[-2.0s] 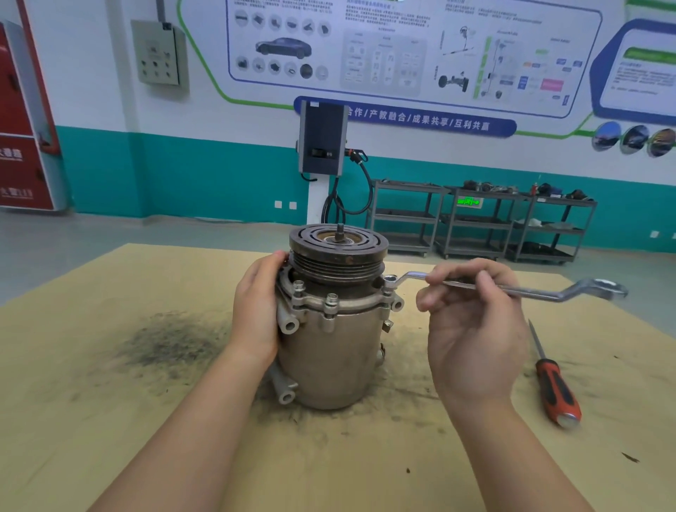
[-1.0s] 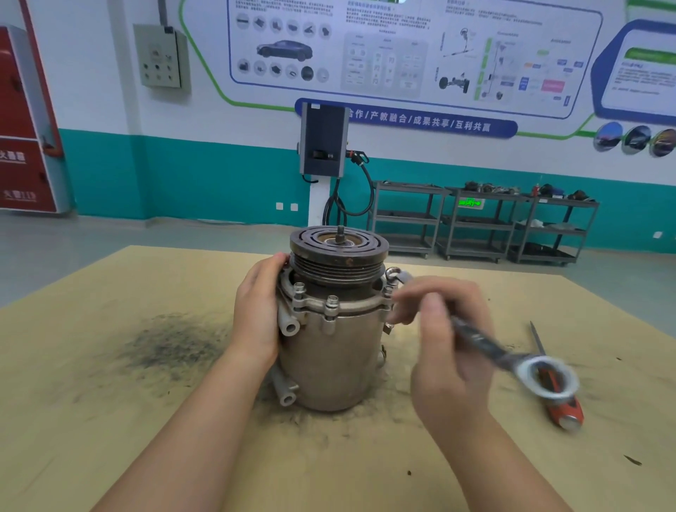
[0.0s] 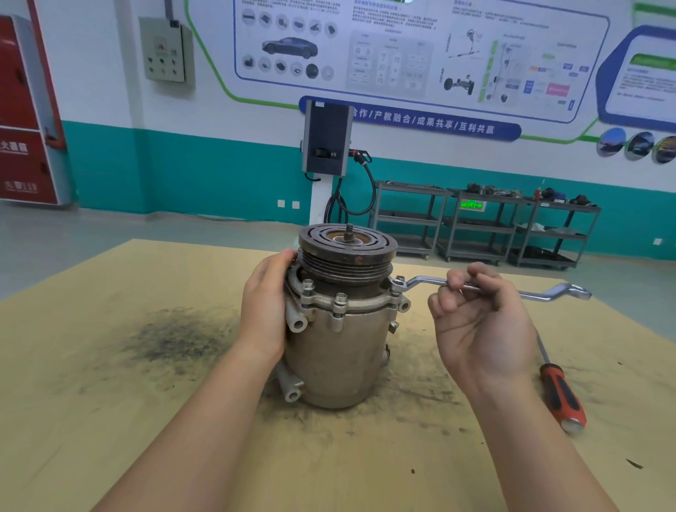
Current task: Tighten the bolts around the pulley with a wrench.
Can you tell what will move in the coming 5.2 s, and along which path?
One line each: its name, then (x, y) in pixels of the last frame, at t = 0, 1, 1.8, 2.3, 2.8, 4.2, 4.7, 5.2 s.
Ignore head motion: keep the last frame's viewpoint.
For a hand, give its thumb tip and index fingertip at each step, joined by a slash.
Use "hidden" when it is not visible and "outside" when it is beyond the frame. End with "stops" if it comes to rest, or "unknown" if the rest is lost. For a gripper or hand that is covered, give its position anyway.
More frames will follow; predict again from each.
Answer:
silver offset ring wrench: (491, 289) (478, 355) (505, 320) (498, 310) (503, 311) (505, 334) (517, 305) (501, 294)
right hand: (466, 278)/(470, 271) (453, 299)/(433, 319) (496, 273)/(472, 304) (487, 262)/(478, 297) (487, 261)/(476, 300) (494, 284)/(469, 323) (488, 270)/(440, 280) (488, 281)/(468, 284)

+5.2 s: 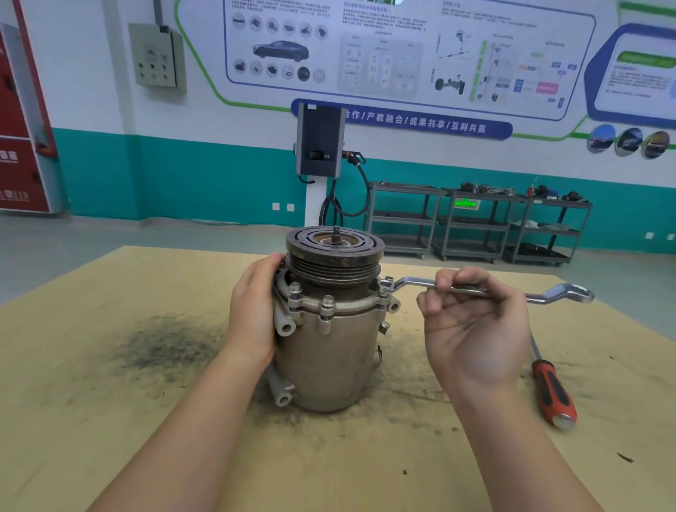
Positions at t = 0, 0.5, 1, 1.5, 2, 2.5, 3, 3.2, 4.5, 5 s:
silver offset ring wrench: (486, 292) (456, 324) (491, 306) (382, 354) (495, 293) (487, 336) (508, 298) (496, 290) (482, 288) (378, 353)
right hand: (474, 280)/(453, 283) (451, 305)/(456, 312) (489, 263)/(450, 293) (358, 313)/(354, 323) (471, 281)/(451, 279) (470, 292)/(449, 313) (485, 274)/(451, 280) (476, 274)/(452, 278) (459, 275)/(449, 278) (354, 314)/(354, 314)

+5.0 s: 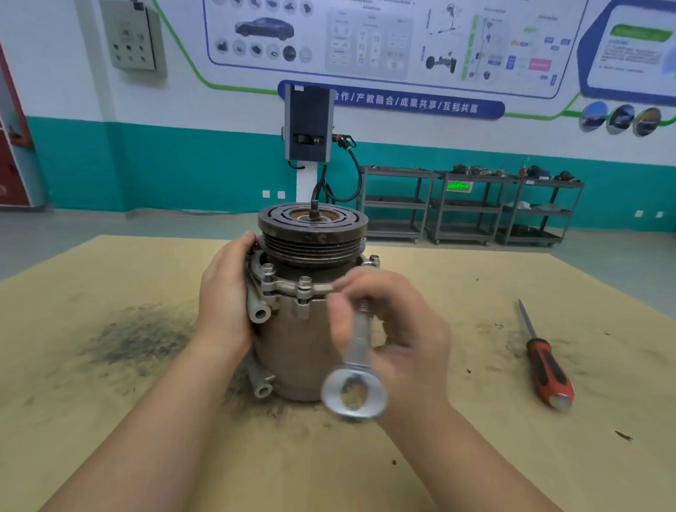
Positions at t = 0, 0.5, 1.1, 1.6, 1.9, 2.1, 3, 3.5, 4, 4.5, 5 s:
silver offset ring wrench: (360, 338) (487, 263) (462, 341) (492, 266) (465, 262) (479, 315) (471, 273) (475, 307) (474, 270) (478, 294) (475, 297)
right hand: (332, 294)/(333, 295) (464, 246)/(444, 252) (413, 274)/(394, 286) (467, 248)/(436, 253) (448, 253)/(442, 256) (446, 276)/(439, 293) (455, 258)/(447, 267) (423, 249)/(386, 267) (453, 253)/(447, 264) (445, 252)/(404, 265) (447, 250)/(399, 269)

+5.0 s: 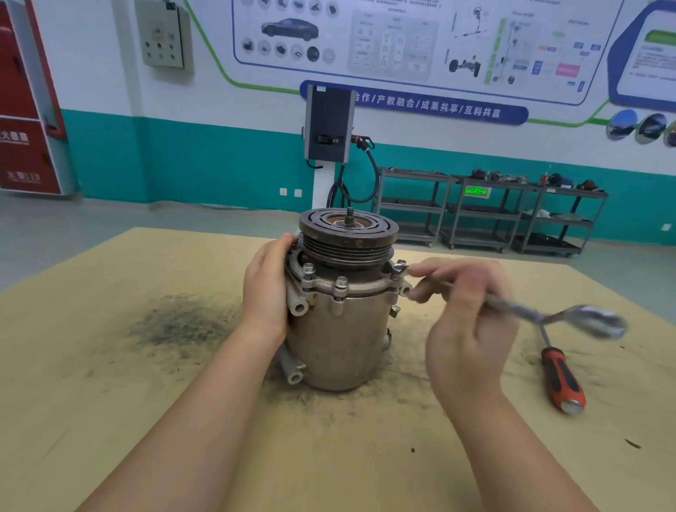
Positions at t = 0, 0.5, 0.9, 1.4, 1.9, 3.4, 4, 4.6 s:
silver offset ring wrench: (499, 303) (495, 275) (421, 320) (483, 275) (447, 345) (508, 307) (491, 284) (519, 287)
left hand: (289, 237)/(307, 243) (290, 236)/(308, 243) (291, 236)/(308, 243) (291, 237)/(308, 243) (291, 235)/(306, 243) (290, 236)/(310, 241) (289, 237)/(308, 239) (276, 242)/(265, 231)
right hand: (475, 259)/(430, 274) (486, 254)/(462, 265) (387, 285)/(380, 289) (467, 263)/(462, 250) (410, 290)/(395, 313) (471, 263)/(442, 264) (475, 258)/(469, 266) (484, 267)/(481, 262)

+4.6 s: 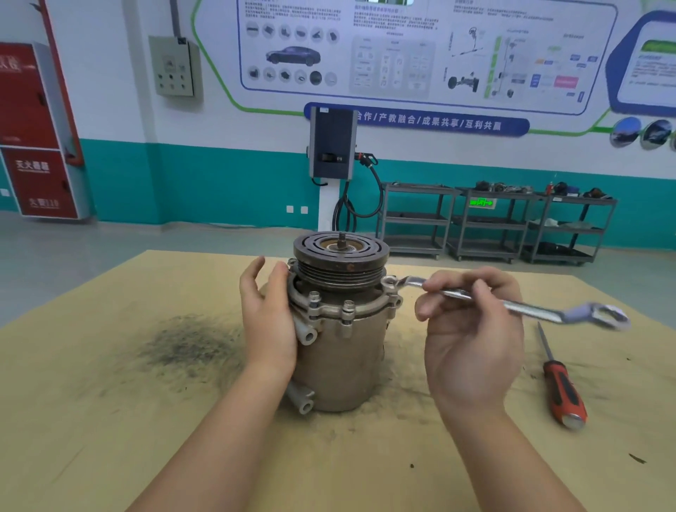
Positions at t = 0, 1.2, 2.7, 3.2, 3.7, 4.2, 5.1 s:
silver offset ring wrench: (501, 304) (481, 300) (477, 312) (443, 351) (473, 306) (376, 364) (479, 318)
left hand: (276, 264)/(266, 254) (311, 275)/(318, 257) (287, 267)/(322, 271) stops
right hand: (469, 285)/(464, 280) (463, 288)/(465, 279) (487, 282)/(464, 310) (403, 305)/(381, 313) (466, 279)/(461, 300) (351, 318)/(358, 341) (473, 279)/(465, 314)

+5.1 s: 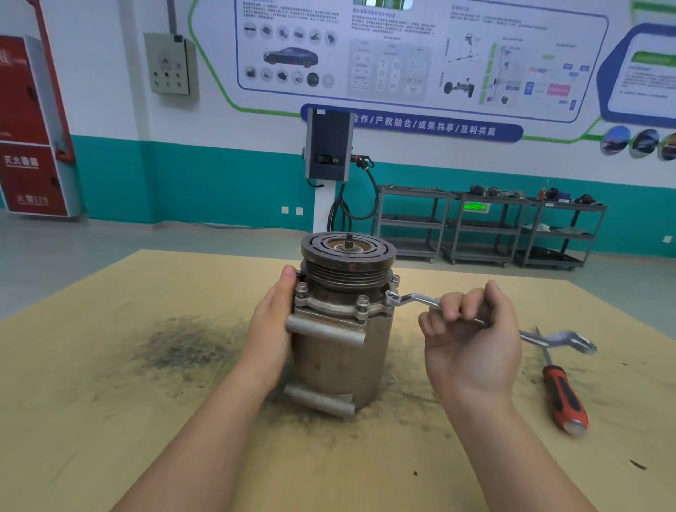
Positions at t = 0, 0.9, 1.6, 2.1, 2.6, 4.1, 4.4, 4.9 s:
silver offset ring wrench: (486, 323) (494, 318) (427, 368) (492, 318) (487, 315) (499, 304) (481, 311) (419, 353)
right hand: (480, 283)/(473, 319) (461, 302)/(462, 297) (390, 315)/(380, 334) (468, 285)/(463, 285) (458, 282)/(453, 285) (490, 282)/(459, 290) (480, 278)/(467, 298) (388, 316)/(369, 331)

